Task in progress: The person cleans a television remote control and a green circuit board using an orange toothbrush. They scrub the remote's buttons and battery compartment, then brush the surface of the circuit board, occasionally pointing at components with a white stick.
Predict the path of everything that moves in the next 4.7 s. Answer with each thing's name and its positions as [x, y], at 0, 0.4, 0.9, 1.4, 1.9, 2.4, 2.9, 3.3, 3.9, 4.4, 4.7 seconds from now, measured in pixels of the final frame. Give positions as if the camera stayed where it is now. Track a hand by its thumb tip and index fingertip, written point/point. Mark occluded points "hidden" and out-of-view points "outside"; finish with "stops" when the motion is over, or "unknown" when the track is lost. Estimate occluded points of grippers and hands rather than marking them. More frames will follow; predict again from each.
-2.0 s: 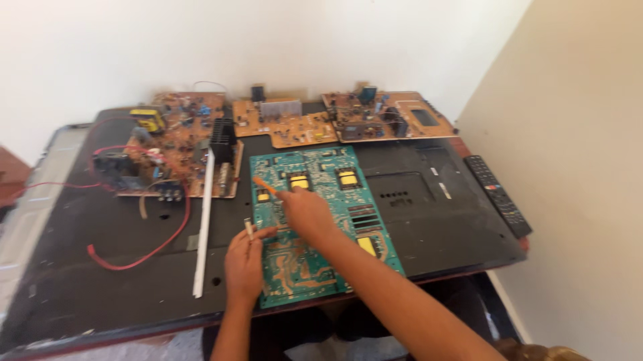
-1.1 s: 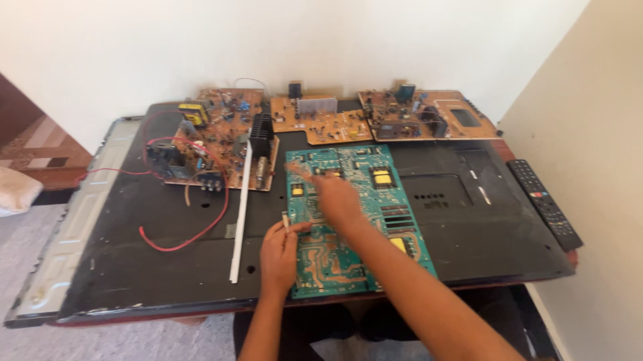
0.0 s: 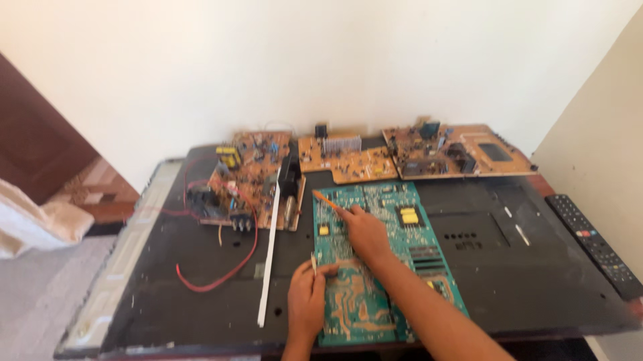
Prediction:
orange toothbrush: [337, 208] [347, 208] [340, 211] [347, 205] [335, 215] [351, 206] [353, 207] [356, 205] [342, 224] [357, 210] [354, 213]
right hand: [350, 221]/[337, 209] [358, 219]/[353, 209] [347, 221]/[344, 213] [351, 219]/[346, 210] [346, 225]/[340, 215] [356, 217]/[351, 208] [359, 218]/[352, 208] [360, 216]/[355, 207] [352, 230]/[345, 223] [364, 223]/[359, 212] [363, 223]/[357, 214]

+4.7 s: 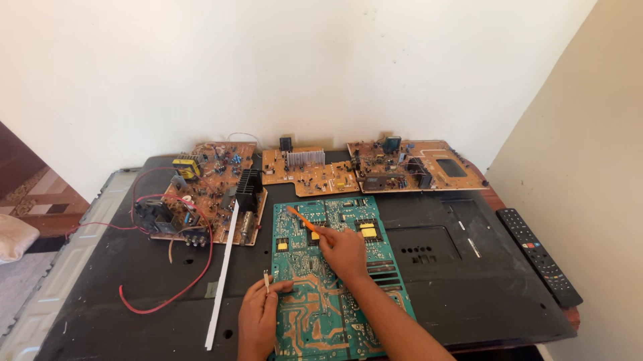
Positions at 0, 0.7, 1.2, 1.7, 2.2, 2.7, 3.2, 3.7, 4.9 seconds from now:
orange toothbrush: [311, 227] [287, 243] [305, 244] [295, 232] [304, 233] [306, 229] [324, 227] [373, 216] [377, 226]
right hand: [320, 237]/[315, 228] [291, 258]/[288, 245] [308, 260]/[306, 246] [298, 245]/[297, 232] [308, 250]/[306, 235] [308, 241]/[305, 227] [326, 236]/[331, 235] [379, 228]/[376, 217] [382, 240]/[380, 228]

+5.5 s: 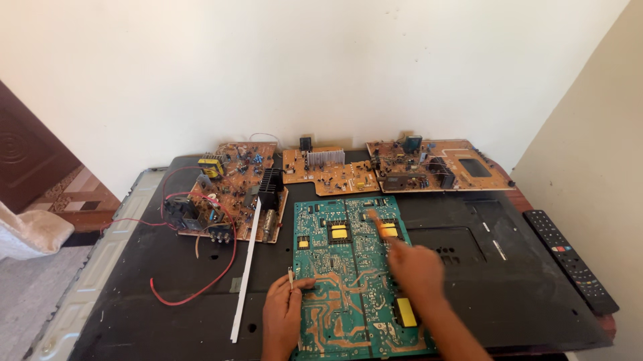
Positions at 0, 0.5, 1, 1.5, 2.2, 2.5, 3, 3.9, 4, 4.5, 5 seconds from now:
orange toothbrush: [386, 236] [363, 243] [371, 244] [403, 244] [380, 252] [403, 249] [371, 259] [411, 265] [398, 265] [395, 264] [363, 247]
right hand: [392, 250]/[390, 241] [371, 258]/[367, 245] [376, 263]/[373, 248] [406, 261]/[405, 245] [385, 272]/[382, 255] [414, 268]/[412, 257] [379, 280]/[377, 263] [417, 286]/[415, 267] [404, 287]/[401, 267] [403, 288]/[400, 271] [368, 265]/[368, 249]

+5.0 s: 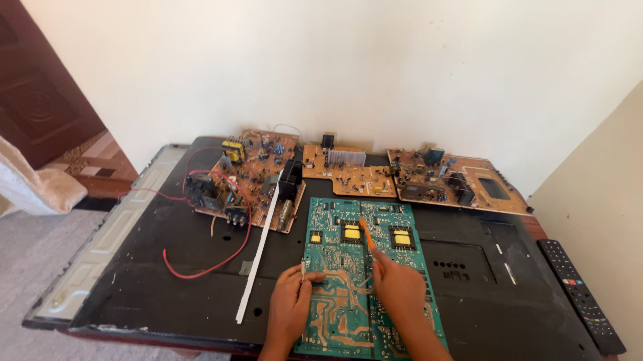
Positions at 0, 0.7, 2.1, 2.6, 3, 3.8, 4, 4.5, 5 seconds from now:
orange toothbrush: [372, 246] [371, 262] [351, 245] [357, 271] [353, 265] [402, 256] [402, 254] [401, 249] [415, 256]
right hand: [375, 264]/[376, 248] [375, 285]/[376, 265] [356, 264]/[356, 247] [362, 293]/[360, 270] [359, 289]/[358, 267] [408, 279]/[407, 262] [408, 280]/[408, 261] [408, 270]/[406, 252] [418, 278]/[420, 261]

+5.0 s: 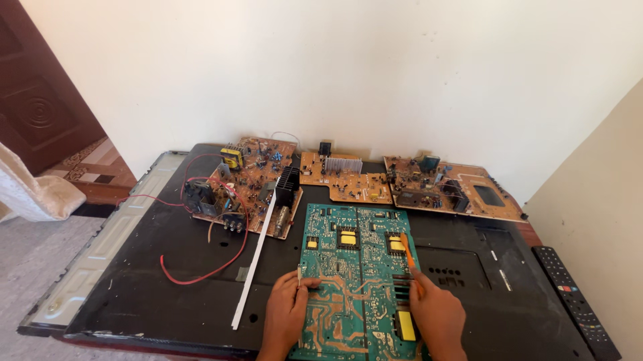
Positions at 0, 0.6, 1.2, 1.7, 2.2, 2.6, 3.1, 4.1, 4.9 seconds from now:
orange toothbrush: [411, 264] [395, 281] [381, 296] [368, 298] [366, 283] [342, 280] [349, 294] [366, 307] [393, 313]
small white stick tool with red and black middle: [299, 280] [296, 279] [297, 280] [299, 280] [299, 281] [297, 304] stops
left hand: [302, 283]/[315, 284] [300, 283]/[313, 283] [301, 283]/[315, 282] [303, 284]/[315, 284] [303, 285]/[317, 284] [293, 281]/[312, 277] [288, 279]/[311, 276] stops
right hand: [414, 285]/[415, 268] [401, 307]/[401, 288] [393, 326]/[389, 303] [377, 325]/[373, 300] [374, 308]/[373, 288] [353, 301]/[350, 281] [363, 322]/[358, 296] [378, 333]/[385, 331] [411, 348]/[405, 326]

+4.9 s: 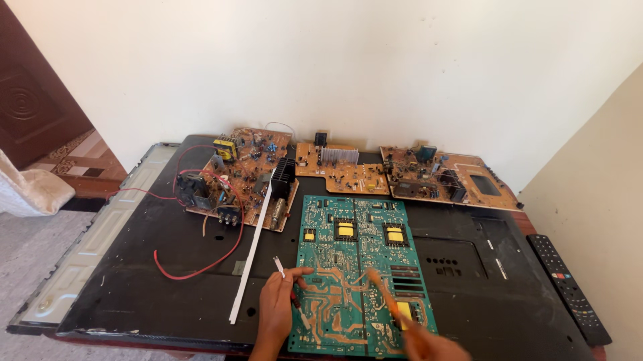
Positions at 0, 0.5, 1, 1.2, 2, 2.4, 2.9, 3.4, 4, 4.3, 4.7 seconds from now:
orange toothbrush: [391, 304] [383, 309] [446, 284] [437, 277] [429, 279] stops
small white stick tool with red and black middle: [292, 293] [292, 291] [293, 288] [294, 290] [294, 285] [293, 286] [371, 250] [379, 260] [373, 252] stops
left hand: [286, 271]/[309, 271] [284, 270]/[308, 270] [284, 269]/[310, 271] [285, 269]/[311, 274] [283, 267]/[306, 259] [286, 268]/[303, 252] [309, 273]/[311, 263] [306, 280]/[310, 268] stops
right hand: [409, 338]/[403, 316] [403, 338]/[399, 316] [453, 313]/[454, 294] [441, 305]/[442, 281] [384, 289]/[381, 278] [295, 306]/[295, 285] [362, 248]/[358, 244] [360, 258]/[357, 254] [354, 255]/[355, 253] [355, 258]/[356, 257] [356, 259]/[355, 258]

